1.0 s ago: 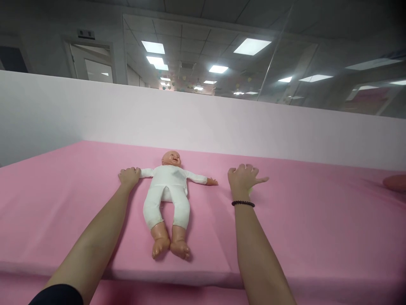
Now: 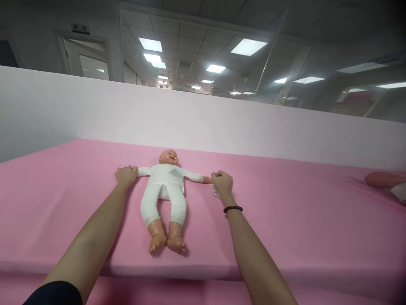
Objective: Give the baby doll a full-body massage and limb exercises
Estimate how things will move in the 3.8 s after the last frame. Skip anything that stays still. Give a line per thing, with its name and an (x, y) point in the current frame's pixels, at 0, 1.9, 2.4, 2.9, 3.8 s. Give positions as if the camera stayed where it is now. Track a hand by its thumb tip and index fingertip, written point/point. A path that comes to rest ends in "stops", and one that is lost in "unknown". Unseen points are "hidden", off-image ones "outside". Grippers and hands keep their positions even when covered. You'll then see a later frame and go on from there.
small clear bottle with green cap: (216, 191) (195, 186) stops
left hand: (134, 168)/(132, 172) (184, 171)/(191, 174) (183, 171)/(192, 174) (184, 171)/(190, 174) (187, 170)/(192, 174)
right hand: (214, 174)/(215, 180) (190, 174)/(191, 180) unknown

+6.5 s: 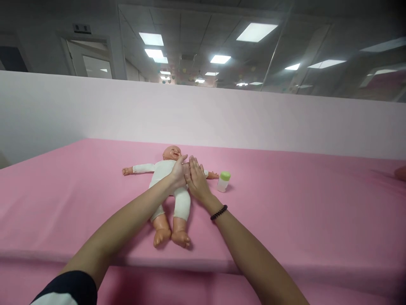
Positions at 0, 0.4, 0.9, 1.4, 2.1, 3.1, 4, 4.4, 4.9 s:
right hand: (187, 171)/(190, 154) (181, 172)/(183, 154) (178, 179)/(175, 163) (178, 178)/(174, 166) (176, 180)/(171, 166) (179, 181)/(173, 171) (168, 171)/(166, 164) (170, 171)/(166, 164) (174, 170)/(174, 170)

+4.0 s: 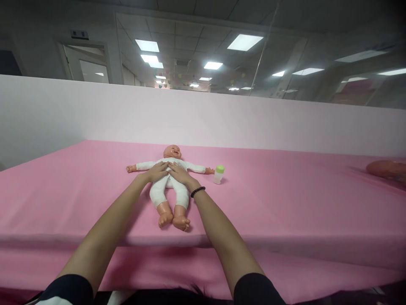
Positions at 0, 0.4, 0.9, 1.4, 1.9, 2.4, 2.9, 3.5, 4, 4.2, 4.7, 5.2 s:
right hand: (169, 170)/(166, 163) (170, 170)/(166, 164) (174, 169)/(174, 169) (171, 171)/(169, 164) (174, 170)/(171, 170) (170, 171)/(169, 164) (174, 169)/(173, 167) (172, 170)/(170, 164) (175, 169)/(172, 168) (173, 170)/(169, 167) (174, 169)/(173, 166) (174, 169)/(171, 169)

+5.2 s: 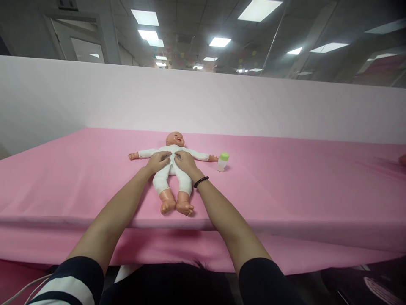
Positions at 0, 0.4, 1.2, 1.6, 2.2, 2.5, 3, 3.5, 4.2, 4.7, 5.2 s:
left hand: (169, 159)/(173, 154) (169, 158)/(173, 153) (169, 158)/(172, 152) (170, 158)/(174, 151) (169, 156)/(169, 151) (165, 156)/(169, 155) (170, 159)/(173, 151) (167, 156)/(167, 150) (152, 155)/(149, 150) (143, 157)/(135, 154) (136, 153)/(128, 148)
right hand: (177, 156)/(174, 156) (176, 156)/(175, 152) (176, 156)/(174, 153) (175, 157)/(172, 151) (177, 155)/(178, 156) (179, 155)/(179, 158) (174, 156)/(171, 150) (178, 153)/(176, 148) (199, 155)/(199, 154) (206, 160)/(210, 156) (210, 158)/(211, 150)

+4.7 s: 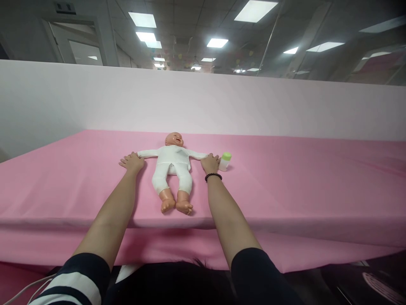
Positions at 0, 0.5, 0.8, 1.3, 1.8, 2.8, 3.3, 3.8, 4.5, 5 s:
left hand: (142, 158)/(135, 155) (135, 154)/(127, 149) (137, 149)/(136, 149) (147, 146)/(143, 142) (163, 153)/(164, 148) (160, 150)/(159, 145) unknown
right hand: (205, 160)/(209, 156) (208, 158)/(209, 150) (211, 153)/(213, 152) (205, 148)/(209, 145) (183, 155)/(180, 148) (184, 152)/(181, 146) unknown

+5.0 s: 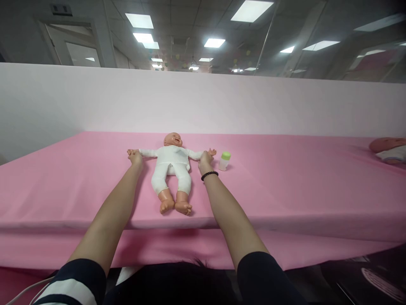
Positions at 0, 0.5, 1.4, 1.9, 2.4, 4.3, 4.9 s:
right hand: (204, 152)/(207, 148) (203, 149)/(208, 147) (182, 156)/(177, 148) unknown

